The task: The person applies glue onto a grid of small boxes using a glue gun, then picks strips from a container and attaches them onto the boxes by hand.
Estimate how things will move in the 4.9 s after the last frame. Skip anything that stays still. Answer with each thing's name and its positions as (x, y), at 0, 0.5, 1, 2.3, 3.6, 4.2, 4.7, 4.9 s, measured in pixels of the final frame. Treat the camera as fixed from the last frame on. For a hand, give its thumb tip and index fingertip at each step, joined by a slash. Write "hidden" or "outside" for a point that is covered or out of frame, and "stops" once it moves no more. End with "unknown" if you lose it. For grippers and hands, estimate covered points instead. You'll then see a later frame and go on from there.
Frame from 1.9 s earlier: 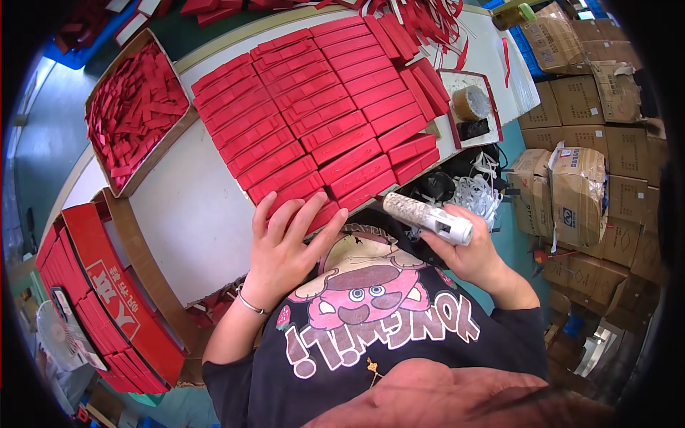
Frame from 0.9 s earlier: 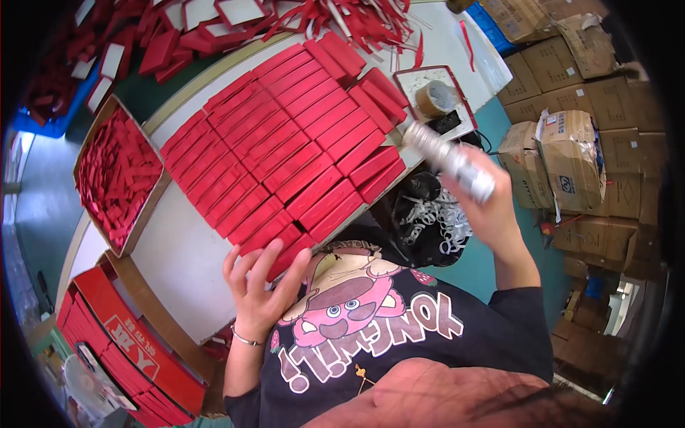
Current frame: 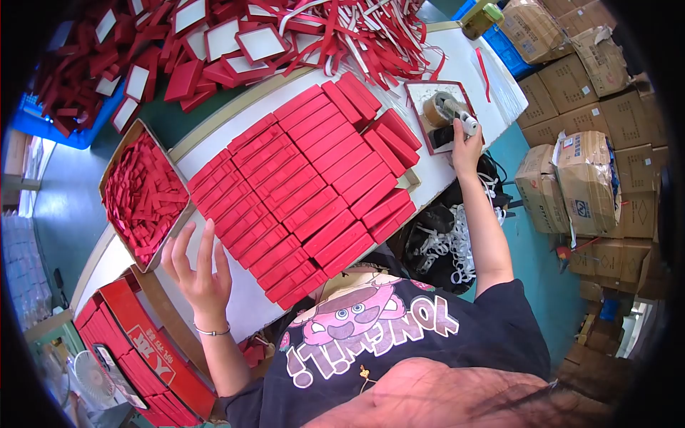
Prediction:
red ribbon bow strip: hidden hidden (167, 181) (298, 259) (321, 226) (322, 225) hidden hidden
left hand: (213, 244)/(208, 223) (165, 205)/(156, 191) (174, 190)/(173, 181) (274, 269)/(268, 261) (325, 276)/(309, 237) (334, 272)/(316, 228) (326, 280)/(309, 241) (335, 280)/(311, 253)
right hand: (455, 119)/(464, 122) (483, 144)/(508, 134) (457, 153)/(479, 129) (321, 257)/(305, 231) (338, 215)/(339, 208) (337, 231)/(332, 218) (349, 240)/(334, 219) (352, 244)/(332, 224)

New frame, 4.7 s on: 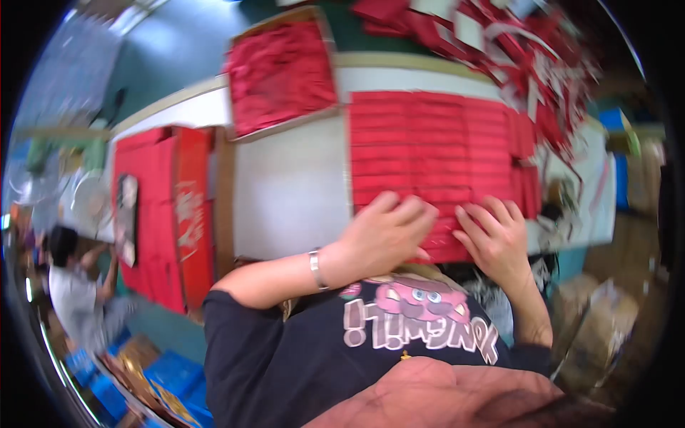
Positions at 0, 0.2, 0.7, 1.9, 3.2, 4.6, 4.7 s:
red ribbon bow strip: hidden hidden hidden (317, 107) (441, 237) stops
left hand: (418, 255)/(431, 214) (424, 261)/(423, 225) (425, 258)/(422, 221) (314, 118)/(317, 108) (414, 281)/(430, 246) (414, 274)/(425, 235) (414, 263)/(425, 230)
right hand: (459, 235)/(462, 210) (456, 240)/(456, 213) (465, 238)/(461, 214) (473, 245)/(470, 236) (458, 237)/(457, 232) (453, 260)/(461, 235) (453, 258)/(461, 235)

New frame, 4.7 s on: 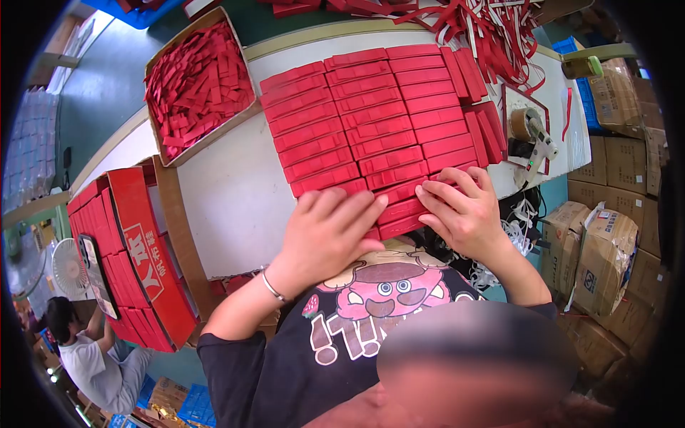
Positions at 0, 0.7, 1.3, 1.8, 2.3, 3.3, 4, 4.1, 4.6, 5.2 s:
red ribbon bow strip: hidden (290, 134) (407, 216) (408, 210) stops
red ribbon bow strip: hidden hidden hidden hidden hidden (203, 102) (400, 256) (403, 266) (411, 227) (409, 225)
left hand: (377, 235)/(379, 195) (264, 136)/(265, 143) (373, 260)/(377, 248) (380, 250)/(391, 215) (386, 250)/(399, 214) (209, 95)/(198, 96) (380, 258)/(380, 255) (385, 274)/(384, 267) (370, 251)/(394, 234) (370, 247)/(393, 230)
right hand: (422, 218)/(425, 191) (433, 225)/(436, 203) (433, 214)/(433, 209) (433, 209)/(434, 197) (422, 237)/(423, 211) (427, 230)/(428, 207) (408, 260)/(417, 248) (416, 264)/(422, 252) (426, 226)/(426, 222) (417, 232)/(409, 234)

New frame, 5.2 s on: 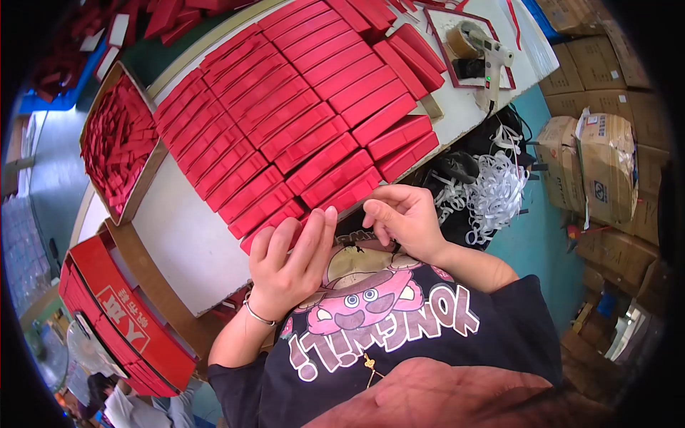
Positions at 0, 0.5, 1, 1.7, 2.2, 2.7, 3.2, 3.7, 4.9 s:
red ribbon bow strip: (351, 196) (350, 194) (347, 195) (349, 190) (348, 194) (354, 197) (368, 190) (351, 218) (351, 218)
small red box: (349, 193) (349, 193) (349, 193) (349, 193) (349, 193) (352, 196) (364, 190) (348, 215) (348, 215)
left hand: (315, 237)/(329, 210) (317, 233)/(339, 202) (311, 234)/(330, 205) (315, 232)/(336, 202) (310, 236)/(328, 207) (326, 229)/(331, 213) (363, 201)/(349, 195) (137, 264)/(159, 267) (176, 238)/(194, 249)
right hand: (364, 201)/(360, 206) (363, 183)/(366, 212) (359, 184)/(361, 205) (348, 194)/(345, 206) (365, 180)/(362, 202) (392, 185)/(384, 169) (390, 186)/(386, 174) (450, 148)/(453, 150) (542, 137)/(540, 149)

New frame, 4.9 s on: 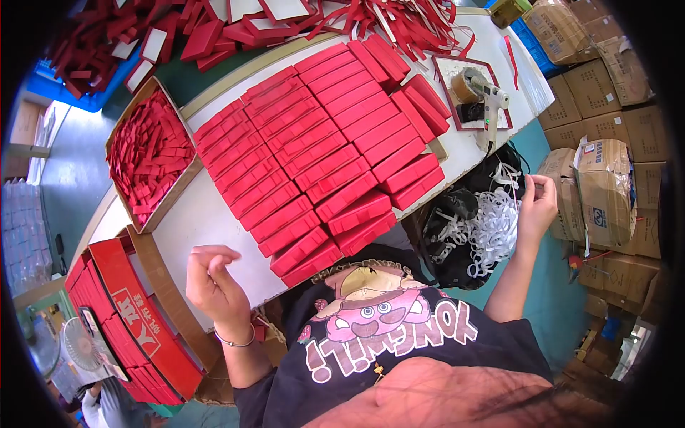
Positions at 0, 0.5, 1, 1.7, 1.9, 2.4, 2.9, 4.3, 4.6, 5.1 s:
white hot glue gun: (490, 94) (490, 94) (490, 94) (490, 94) (490, 94) (490, 94) (497, 98) (470, 76) (357, 56) (374, 51)
left hand: (215, 248)/(226, 261) (217, 255)/(221, 257) (214, 241)/(202, 215) (215, 231)/(190, 199) (217, 233)/(192, 202) (218, 230)/(190, 197) (209, 210)/(169, 170) (294, 136)/(284, 84) (305, 124)/(287, 72) (307, 123)/(288, 70)
right hand: (535, 171)/(534, 182) (487, 156)/(488, 161) (454, 158)/(455, 147) (404, 132)/(419, 84) (402, 138)/(418, 81) (416, 145)/(420, 87) (495, 113)/(510, 111) (471, 84)/(451, 75) (347, 59)/(344, 54) (363, 53)/(362, 55)

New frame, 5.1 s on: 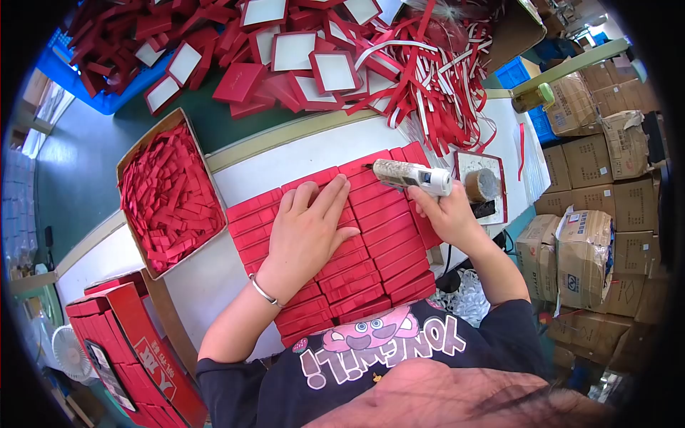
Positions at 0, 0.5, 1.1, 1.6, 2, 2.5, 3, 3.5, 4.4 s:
white hot glue gun: (413, 177) (427, 167) (408, 193) (416, 186) (429, 182) (472, 231) (469, 223) (457, 213) (455, 217)
translucent glue stick: hidden hidden hidden hidden hidden hidden (451, 181) (432, 162) (601, 220)
left hand: (351, 231)/(345, 182) (352, 229)/(347, 182) (349, 228)/(347, 192) (348, 228)/(347, 194) (349, 227)/(347, 193) (434, 277)/(436, 254) (444, 259)/(448, 221) stops
right hand: (410, 191)/(405, 182) (424, 181)/(424, 176) (407, 208)/(403, 193) (416, 196)/(419, 202) (421, 195)/(426, 184) (424, 237)/(444, 216) (457, 195)/(458, 190) (440, 175)/(441, 177) (581, 201)/(576, 196)

